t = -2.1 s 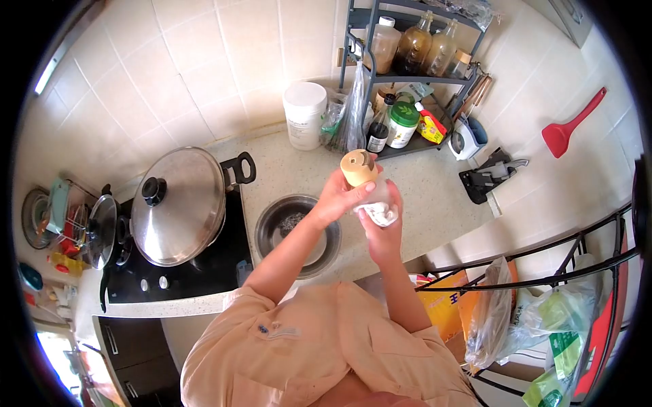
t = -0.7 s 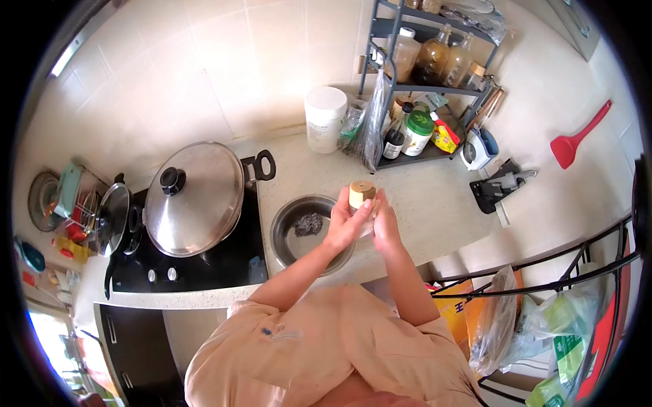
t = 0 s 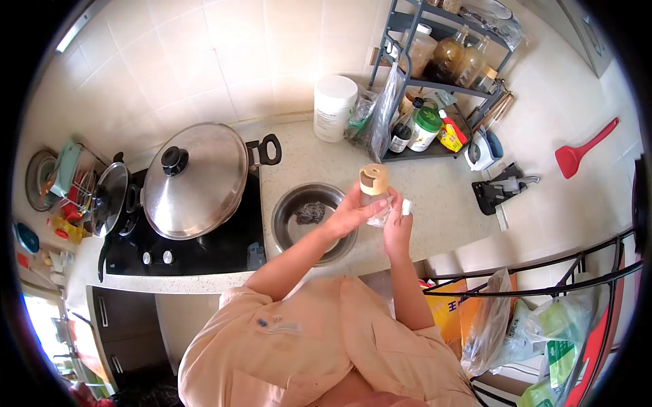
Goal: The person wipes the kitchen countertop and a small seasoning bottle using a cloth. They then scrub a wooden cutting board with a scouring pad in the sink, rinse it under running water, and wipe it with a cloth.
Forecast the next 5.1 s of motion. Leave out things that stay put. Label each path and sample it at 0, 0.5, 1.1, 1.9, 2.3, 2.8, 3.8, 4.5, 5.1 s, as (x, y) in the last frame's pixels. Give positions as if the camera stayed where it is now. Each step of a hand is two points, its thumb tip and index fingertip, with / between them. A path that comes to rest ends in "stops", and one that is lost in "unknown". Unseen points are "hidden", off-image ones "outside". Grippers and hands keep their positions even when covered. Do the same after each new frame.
clear seasoning bottle with tan cap: (375, 193) (369, 193) (377, 202) (381, 211) (376, 197) (379, 209) (391, 217) (390, 198) (393, 203)
small white cloth: (404, 208) (378, 203) (393, 205) (404, 197) (390, 207) (398, 200) (413, 184) (407, 204) (413, 196)
left hand: (380, 195)/(380, 182) (380, 204)/(377, 179) (386, 223)/(382, 185) (382, 215)/(389, 190) (383, 204)/(385, 176) (391, 209)/(387, 186) (393, 196)/(394, 185) (386, 173)/(399, 178) (395, 176)/(404, 185)
right hand: (401, 196)/(388, 190) (384, 206)/(403, 179) (403, 198)/(396, 180) (417, 179)/(395, 168) (393, 201)/(399, 196) (406, 191)/(399, 201) (419, 174)/(415, 185) (404, 200)/(413, 197) (411, 183)/(416, 194)

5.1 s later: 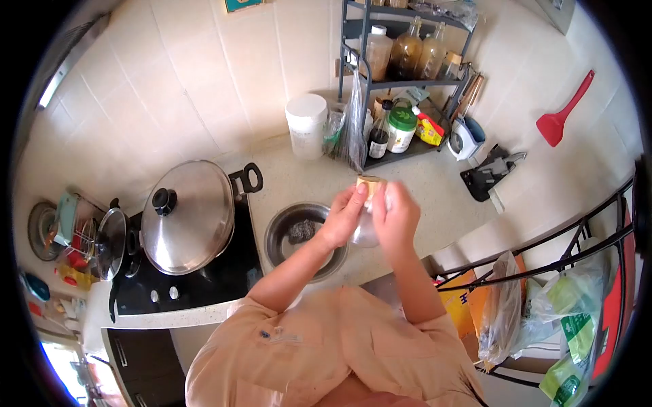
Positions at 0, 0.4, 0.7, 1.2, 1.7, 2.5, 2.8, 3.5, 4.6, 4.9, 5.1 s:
clear seasoning bottle with tan cap: (367, 211) (373, 214) (348, 182) (361, 196) (354, 190) (344, 193) (344, 190) (349, 198) (354, 206) (350, 207) (359, 218)
small white cloth: (383, 200) (380, 187) (369, 222) (367, 208) (358, 225) (373, 214) (366, 219) (350, 217) (372, 211) (365, 210) (379, 193)
left hand: (362, 184)/(376, 190) (362, 184)/(375, 188) (329, 154)/(358, 161) (347, 171)/(371, 175) (343, 165)/(362, 167) (315, 167)/(353, 164) (319, 167)/(353, 171) (332, 188)/(356, 184) (334, 181)/(365, 186) stops
right hand: (378, 188)/(386, 198) (386, 170)/(391, 179) (372, 215)/(380, 217) (361, 208)/(372, 209) (352, 216)/(361, 216) (355, 228)/(376, 199) (357, 226)/(373, 203) (342, 213)/(350, 212) (361, 196)/(375, 202) (358, 198)/(370, 202) (361, 186)/(374, 191)

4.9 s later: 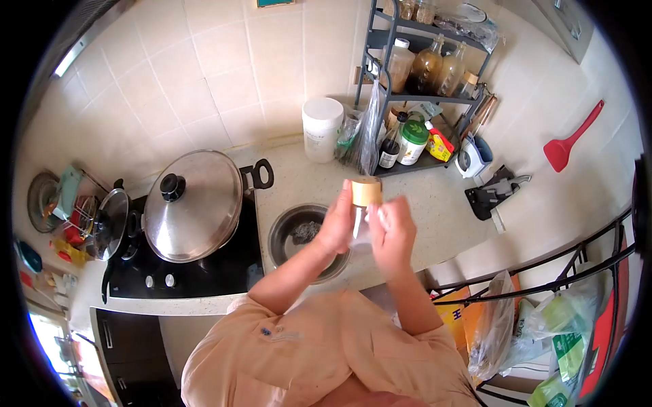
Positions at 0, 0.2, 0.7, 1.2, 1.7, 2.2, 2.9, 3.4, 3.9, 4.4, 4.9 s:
clear seasoning bottle with tan cap: (364, 212) (370, 223) (364, 197) (362, 199) (361, 203) (363, 217) (348, 208) (357, 234) (352, 208) (347, 212) (342, 215)
small white cloth: (380, 216) (395, 200) (380, 227) (364, 217) (367, 204) (388, 195) (373, 229) (361, 211) (362, 227) (389, 226) (362, 232)
left hand: (348, 186)/(378, 195) (347, 188)/(376, 192) (339, 171)/(365, 174) (346, 181)/(371, 189) (347, 186)/(370, 188) (335, 180)/(373, 189) (323, 182)/(357, 185) (339, 193)/(366, 199) (333, 183)/(364, 194) (326, 175)/(363, 193) (322, 176)/(358, 193)
right hand: (374, 203)/(386, 208) (379, 192)/(390, 198) (359, 226)/(378, 216) (361, 213)/(372, 206) (354, 204)/(366, 203) (381, 189)/(390, 191) (362, 230)/(375, 218) (352, 212)/(360, 203) (358, 224)/(359, 212) (380, 224)/(385, 220) (365, 233)/(359, 220)

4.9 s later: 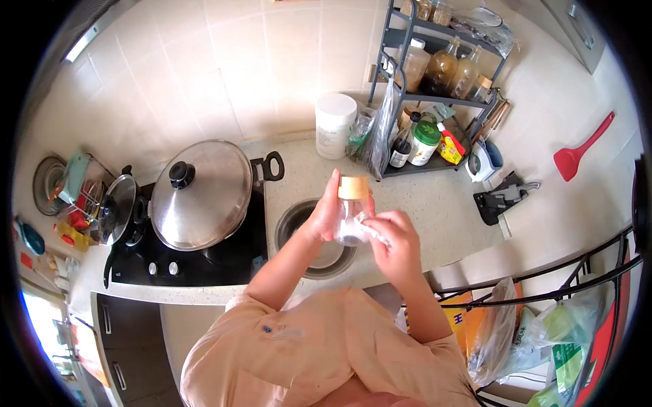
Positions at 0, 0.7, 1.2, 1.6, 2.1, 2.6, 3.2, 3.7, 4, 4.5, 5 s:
clear seasoning bottle with tan cap: (352, 210) (354, 216) (354, 208) (357, 226) (347, 207) (357, 238) (317, 165) (332, 88) stops
small white cloth: (372, 228) (365, 208) (359, 224) (367, 213) (358, 233) (368, 263) (398, 269) (417, 273) (414, 265) (402, 244) (346, 237)
left hand: (335, 170)/(370, 189) (339, 174)/(372, 190) (343, 180)/(365, 190) (351, 187)/(369, 196) (337, 177)/(356, 187) (367, 243)/(361, 220) (331, 168)/(315, 160) (344, 93)/(325, 86) (326, 100)/(321, 98) (350, 222)/(351, 234) (316, 255)/(309, 248)
right hand: (374, 229)/(370, 215) (364, 208)/(365, 196) (356, 221)/(362, 215) (364, 213)/(368, 207) (357, 227)/(361, 224) (375, 249)/(369, 243) (410, 267)/(408, 275) (410, 271)/(411, 276) (408, 261)/(408, 266) (397, 243)/(395, 243) (342, 239)/(345, 234)

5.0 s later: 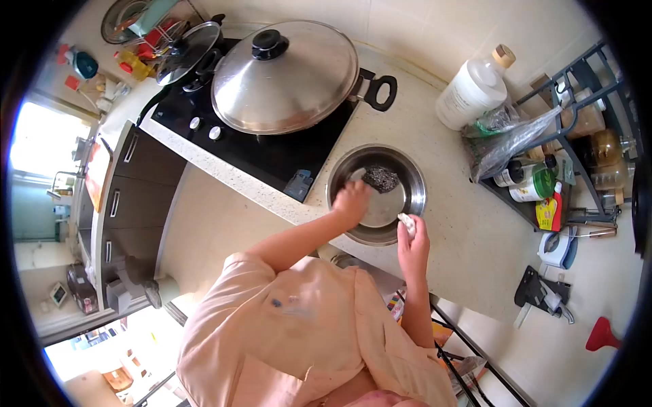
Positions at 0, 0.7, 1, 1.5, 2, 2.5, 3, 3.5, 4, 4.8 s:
small white cloth: (407, 224) (423, 230) (410, 248) (269, 194) (180, 157) (140, 141) (137, 119) (114, 115) (113, 122) (113, 122)
stainless steel bowl: (376, 194) (378, 197) (362, 210) (217, 211) (144, 186) (121, 144) (120, 118) (108, 120) stops
wooden cutting board: (97, 173) (97, 173) (97, 173) (97, 173) (97, 173) (97, 173) (95, 176) (96, 175) (97, 180) (76, 189)
left hand: (365, 209)/(363, 198) (375, 218)/(368, 211) (333, 228)/(333, 226) (167, 227)/(166, 220) (113, 199)/(112, 190) (92, 217)/(90, 217) (95, 207)/(100, 210) (98, 205)/(102, 202) (89, 204)/(92, 201) (66, 221)/(65, 219)
right hand: (403, 223)/(408, 219) (403, 228)/(404, 223) (381, 246)/(384, 242) (216, 242)/(220, 234) (140, 191)/(140, 189) (118, 150)/(118, 148) (118, 125)/(119, 125) (98, 127)/(100, 125) (95, 158)/(99, 160) (60, 190)/(63, 189)

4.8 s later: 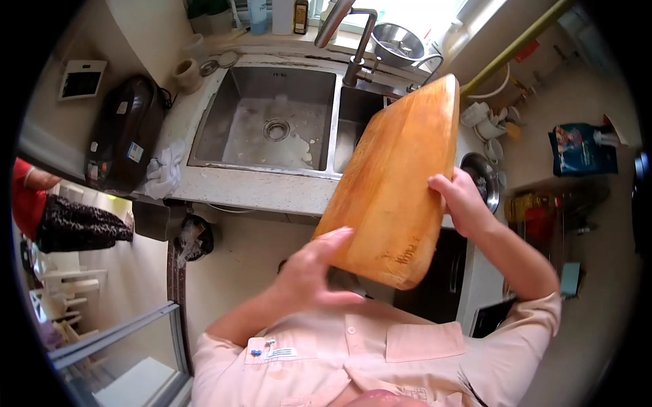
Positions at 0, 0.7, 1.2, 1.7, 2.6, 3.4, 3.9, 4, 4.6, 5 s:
steel wool scouring pad: (480, 187) (480, 187) (480, 187) (480, 187) hidden (482, 181) (454, 149) (400, 129) (299, 126) (266, 134)
wooden cutting board: (395, 183) (346, 176) (277, 177) (255, 195) (265, 185) (276, 175) (276, 172) (275, 170) (266, 169) (265, 168)
left hand: (356, 282)/(345, 235) (268, 271)/(259, 240) (204, 287)/(193, 258) (188, 260)/(185, 241) (200, 223)/(201, 217) (211, 229)/(220, 230) (212, 228)/(215, 232) (214, 223)/(217, 227) (216, 214)/(218, 218) (216, 216)/(217, 218)
right hand: (432, 180)/(424, 176) (333, 222)/(311, 228) (307, 236)/(295, 232) (303, 234)/(298, 231) (295, 218)/(297, 235) (479, 181)/(486, 179) (452, 146)/(455, 142) (404, 132)/(405, 126) (300, 127)/(297, 120) (269, 137)/(264, 133)

